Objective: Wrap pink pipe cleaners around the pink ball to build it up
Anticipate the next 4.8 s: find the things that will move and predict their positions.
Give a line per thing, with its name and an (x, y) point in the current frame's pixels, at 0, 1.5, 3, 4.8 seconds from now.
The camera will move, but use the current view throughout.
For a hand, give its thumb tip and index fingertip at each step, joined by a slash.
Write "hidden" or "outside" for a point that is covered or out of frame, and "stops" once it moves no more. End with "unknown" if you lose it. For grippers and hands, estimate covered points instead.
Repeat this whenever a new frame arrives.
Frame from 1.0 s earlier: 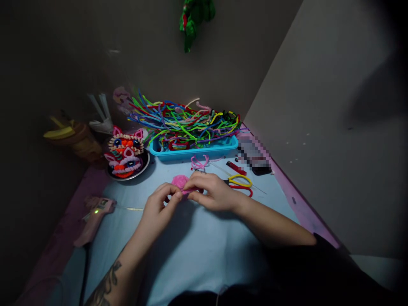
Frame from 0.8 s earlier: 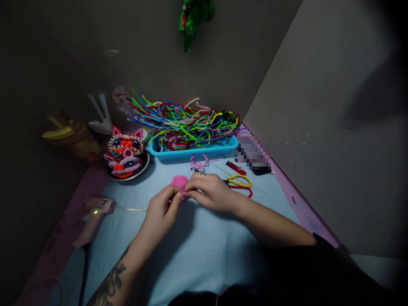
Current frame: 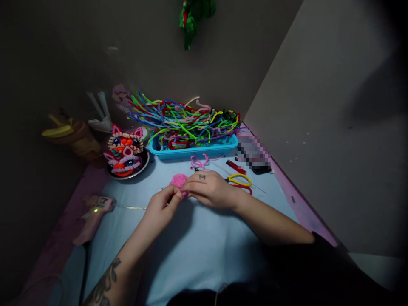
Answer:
long pink pipe cleaner: (184, 194) (190, 184) (215, 169) (355, 104)
left hand: (183, 194)/(179, 203) (189, 190)/(184, 200) (193, 197)/(187, 205) (167, 184)/(166, 182)
right hand: (189, 195)/(184, 192) (200, 161)/(196, 159) (245, 132)/(241, 139) (354, 125)/(357, 133)

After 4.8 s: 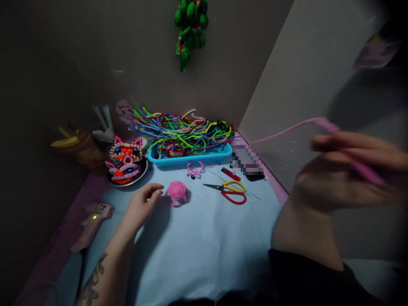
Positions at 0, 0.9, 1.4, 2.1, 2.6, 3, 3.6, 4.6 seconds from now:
pink pipe-cleaner ball with ring frame: (177, 191) (172, 183) (179, 185) (177, 187) stops
long pink pipe cleaner: (317, 121) (190, 185) (226, 178) (225, 180) (224, 180) (225, 180) (223, 176) (213, 175)
left hand: (163, 191)/(164, 189) (170, 190)/(163, 181) (173, 193)/(171, 183) (174, 193)/(171, 185) (176, 195)/(172, 186) (176, 195)/(173, 187) (174, 194)/(170, 186) (177, 197)/(173, 188)
right hand: (319, 138)/(322, 145) (196, 185)/(187, 185) (189, 188)/(186, 188) (187, 191)/(183, 189) (188, 189)/(184, 190) (187, 190)/(184, 192) (187, 190)/(185, 188) (182, 200)/(175, 198)

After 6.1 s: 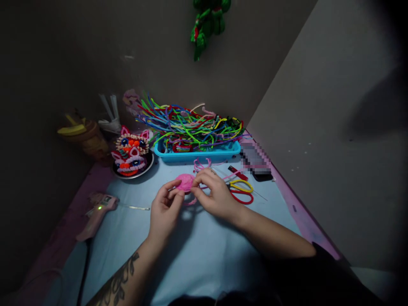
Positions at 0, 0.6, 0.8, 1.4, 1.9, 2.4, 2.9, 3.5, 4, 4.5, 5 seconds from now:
long pink pipe cleaner: (228, 178) (233, 173) (239, 177) (241, 177) (238, 177) (237, 182) (235, 181) (235, 183) (236, 182) (237, 179) (237, 183)
left hand: (184, 190)/(180, 183) (179, 191)/(175, 176) (180, 189)/(180, 177) (184, 189)/(181, 180) (184, 188)/(178, 184) (181, 190)/(180, 183) (183, 190)/(183, 182) (185, 190)/(184, 182) (181, 187)/(178, 177) (187, 190)/(180, 180) (191, 192)/(182, 180)
right hand: (194, 187)/(194, 190) (195, 188)/(191, 191) (196, 188)/(192, 190) (193, 187)/(190, 186) (192, 190)/(188, 189) (186, 191)/(189, 196) (190, 188)/(190, 193) stops

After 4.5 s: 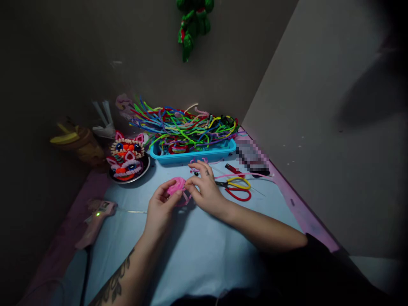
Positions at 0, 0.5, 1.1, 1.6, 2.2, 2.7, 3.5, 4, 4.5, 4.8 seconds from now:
pink pipe-cleaner ball with ring frame: (178, 186) (178, 186) (177, 188) (176, 189) (176, 190) (178, 184) (174, 182) (176, 178) stops
long pink pipe cleaner: (232, 177) (232, 181) (231, 178) (229, 176) (226, 170) stops
left hand: (182, 191)/(176, 182) (186, 194)/(178, 182) (184, 191)/(176, 183) (181, 191)/(175, 184) (183, 192)/(175, 185) (170, 186)/(177, 179) (171, 189)/(168, 177) (176, 192)/(165, 173) (173, 193)/(159, 176) (158, 180)/(161, 174)

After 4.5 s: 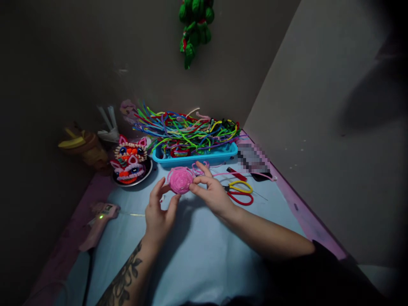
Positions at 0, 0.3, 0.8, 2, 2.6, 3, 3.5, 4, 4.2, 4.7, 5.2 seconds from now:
pink pipe-cleaner ball with ring frame: (180, 180) (179, 183) (182, 177) (165, 185) (167, 187) (171, 188) (174, 191) (168, 184) (160, 181) (155, 180) (174, 189)
long pink pipe cleaner: (229, 174) (228, 175) (230, 175) (213, 166) (217, 152) (215, 145) (207, 162) (202, 166) (186, 159) (182, 211) (196, 215)
left hand: (175, 196)/(162, 179) (160, 183)/(163, 177) (168, 189)/(158, 178) (171, 191)/(158, 174) (172, 194)/(161, 175) (172, 196)/(167, 177) (172, 200)/(172, 178) (173, 193)/(163, 173) (169, 189)/(153, 171) (162, 187)/(150, 172) (177, 192)/(172, 181)
right hand: (187, 184)/(190, 187) (187, 187)/(189, 188) (190, 180)/(191, 184) (222, 161)/(220, 164) (237, 148)/(234, 150) (225, 150)/(221, 154) (205, 164)/(203, 168) (190, 185)/(187, 179) (184, 190)/(188, 186) (209, 240)/(208, 239) (192, 190)/(187, 189)

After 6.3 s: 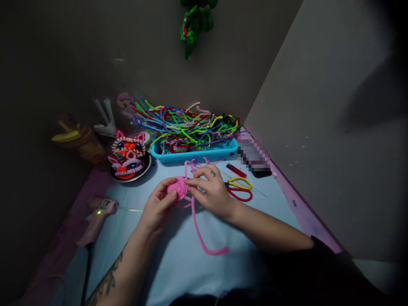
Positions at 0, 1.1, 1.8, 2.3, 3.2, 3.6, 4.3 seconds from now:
pink pipe-cleaner ball with ring frame: (178, 189) (157, 178) (169, 182) (173, 186) (176, 188) (177, 189) (174, 186)
long pink pipe cleaner: (194, 217) (220, 231) (190, 227) (202, 232) (223, 223) (214, 222) (217, 172)
left hand: (178, 192)/(176, 181) (158, 180)/(151, 173) (174, 187)/(165, 180) (179, 191)/(171, 183) (178, 191)/(172, 185) (181, 193)/(174, 189) (176, 189)/(169, 176)
right hand: (189, 186)/(186, 184) (250, 257)/(244, 254) (189, 185)/(188, 182) (195, 180)/(193, 184) (190, 183)/(189, 183) (187, 189)/(187, 191) (191, 185)/(183, 183)

